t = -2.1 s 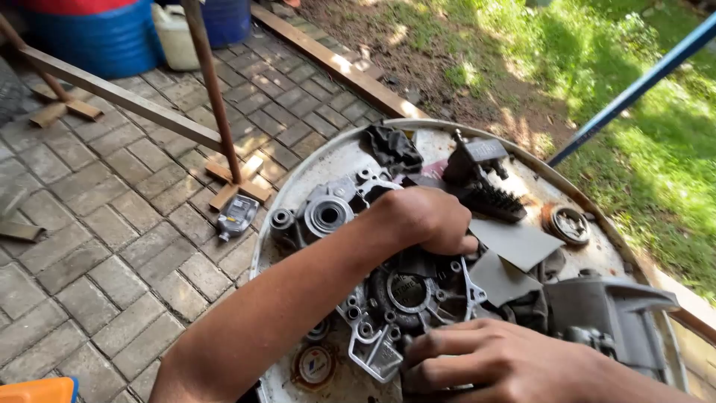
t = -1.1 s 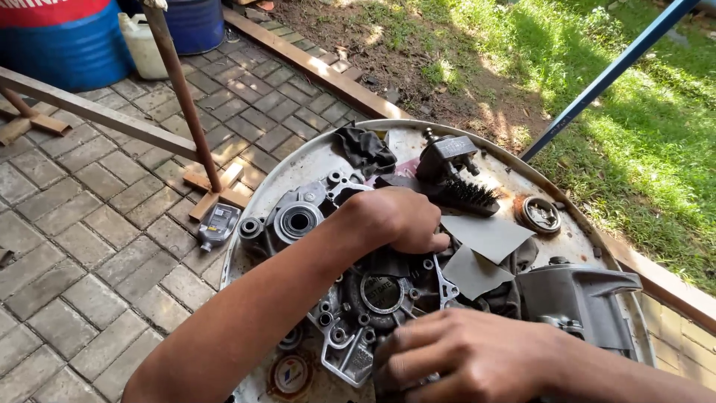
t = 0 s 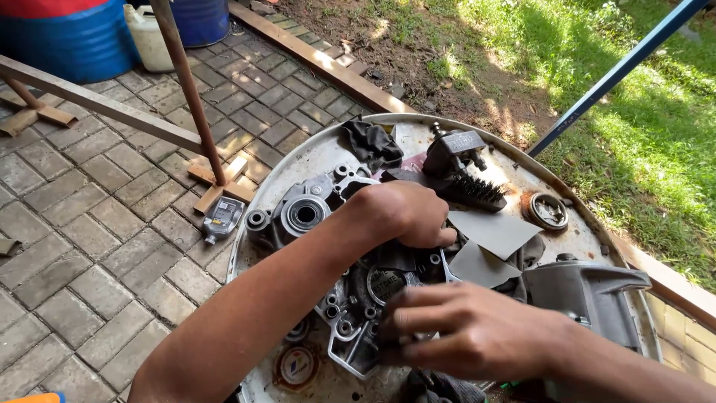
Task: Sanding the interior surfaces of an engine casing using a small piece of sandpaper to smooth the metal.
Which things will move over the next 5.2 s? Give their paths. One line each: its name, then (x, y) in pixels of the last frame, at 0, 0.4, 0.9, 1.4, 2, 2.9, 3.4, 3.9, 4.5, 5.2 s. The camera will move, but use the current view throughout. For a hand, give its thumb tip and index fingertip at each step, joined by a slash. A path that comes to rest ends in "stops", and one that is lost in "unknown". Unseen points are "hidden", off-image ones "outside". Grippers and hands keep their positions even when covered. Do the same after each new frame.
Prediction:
small dark piece of sandpaper: (390, 345) (388, 368) (391, 356) (390, 362) (390, 361) (400, 346) (397, 345) (400, 345) (387, 375) (379, 374)
right hand: (407, 367)/(379, 358) outside/(410, 392) outside/(435, 386) (415, 402)/(391, 392) outside/(428, 388) (416, 372)/(391, 361) (414, 370)/(389, 358) (420, 373)/(389, 359) outside/(429, 399) outside

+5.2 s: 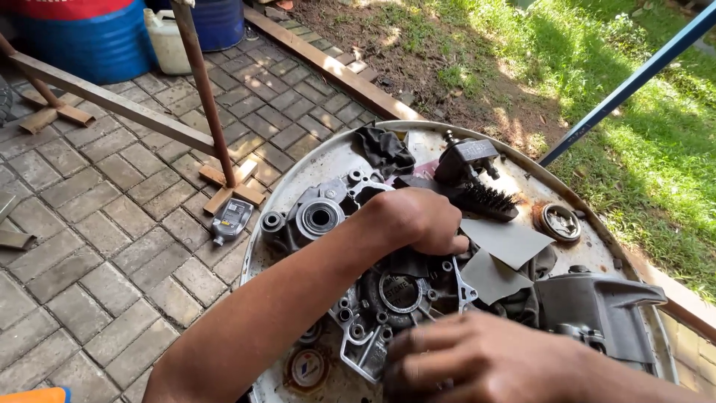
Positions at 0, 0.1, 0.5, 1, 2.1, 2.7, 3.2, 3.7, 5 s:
small dark piece of sandpaper: (395, 378) (395, 370) (397, 374) (400, 361) (400, 375) (399, 355) (399, 356) (401, 362) (406, 358)
right hand: outside outside/(404, 393) outside outside/(403, 385) outside/(421, 400) (416, 382)/(389, 369) (417, 381)/(389, 370) (418, 396)/(395, 378) (427, 387)/(397, 377)

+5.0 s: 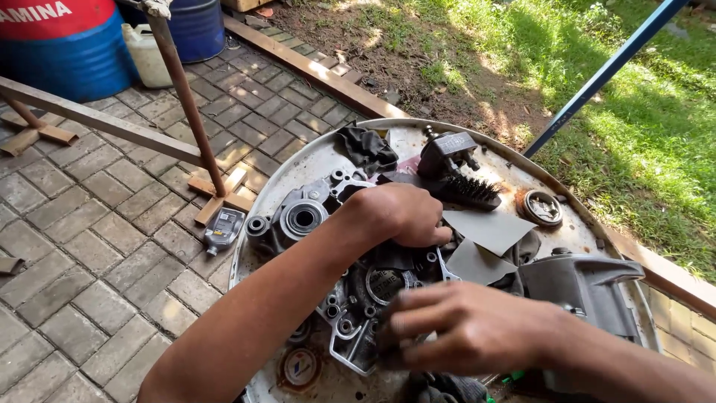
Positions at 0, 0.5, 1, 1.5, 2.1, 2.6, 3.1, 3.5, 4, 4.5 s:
small dark piece of sandpaper: (387, 345) (385, 346) (386, 344) (393, 293) (385, 343) (372, 338) (384, 332) (395, 332) (385, 352) (378, 355)
right hand: (406, 370)/(380, 364) (403, 371)/(373, 365) (400, 382)/(381, 370) (421, 318)/(397, 310) (424, 350)/(388, 362) (379, 353)/(337, 326) (390, 363)/(370, 343) (393, 358)/(417, 342) (382, 387)/(418, 370) (375, 386)/(403, 365)

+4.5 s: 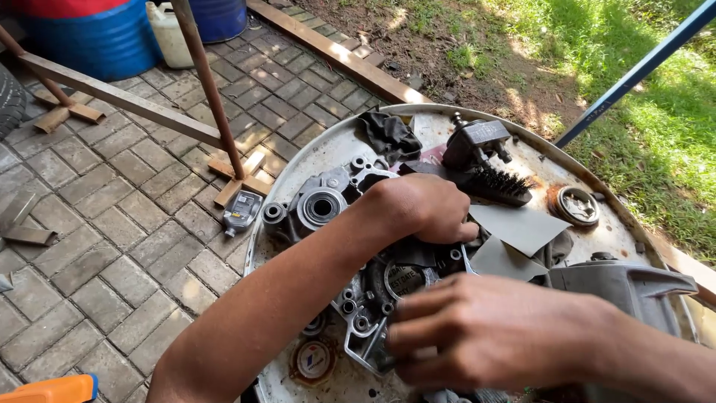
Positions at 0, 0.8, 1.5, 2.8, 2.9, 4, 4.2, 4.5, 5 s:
small dark piece of sandpaper: (399, 360) (398, 366) (397, 364) (398, 387) (393, 355) (399, 375) (396, 297) (404, 312) (401, 358)
left hand: (472, 231)/(445, 227) (474, 232)/(446, 226) (473, 232)/(444, 229) (473, 231)/(440, 229) (472, 231)/(442, 230) (474, 228)/(443, 225) (452, 218)/(440, 229) (475, 230)/(441, 240) (476, 229)/(440, 225)
right hand: (396, 396)/(426, 372) (413, 376)/(445, 385) outside/(422, 382) (416, 387)/(441, 398) (407, 381)/(427, 382) (411, 389)/(426, 392) (403, 312)/(390, 320) (406, 343)/(406, 327) (401, 387)/(414, 370)

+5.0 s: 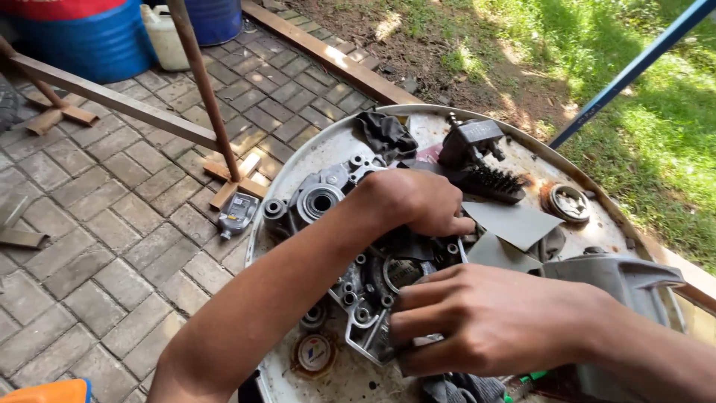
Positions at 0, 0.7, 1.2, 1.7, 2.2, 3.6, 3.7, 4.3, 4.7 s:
small dark piece of sandpaper: (403, 348) (394, 333) (391, 346) (391, 340) (383, 344) (392, 354) (394, 342) (405, 364) (397, 335)
right hand: (404, 375)/(415, 360) (400, 363)/(404, 346) (402, 380)/(412, 363) (400, 374)/(413, 359) (395, 376)/(422, 365) (416, 375)/(436, 364) (409, 371)/(429, 355) (412, 400)/(451, 372) (413, 373)/(431, 362)

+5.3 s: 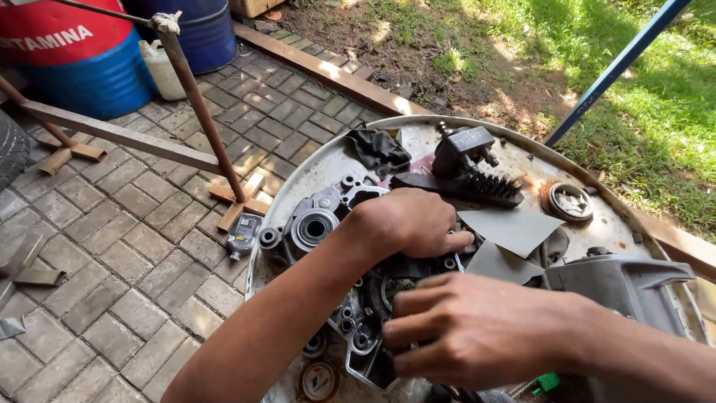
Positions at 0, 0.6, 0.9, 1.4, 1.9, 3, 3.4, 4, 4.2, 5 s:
small dark piece of sandpaper: (395, 356) (401, 367) (390, 361) (383, 363) (388, 391) (391, 357) (399, 379) (394, 387) (394, 375) (392, 328)
left hand: (470, 239)/(435, 240) (470, 238)/(436, 239) (470, 237)/(435, 238) (471, 239)/(436, 236) (471, 238)/(435, 237) (472, 238)/(434, 238) (475, 237)/(436, 235) (472, 237)/(434, 238) (472, 237)/(436, 234) (452, 237)/(434, 249)
right hand: (395, 373)/(424, 365) (404, 383)/(423, 383) (399, 379)/(415, 378) (392, 401)/(416, 384) outside/(436, 388) (402, 390)/(430, 377) (419, 389)/(450, 391) (414, 384)/(453, 393) outside/(449, 379) (416, 347)/(403, 356)

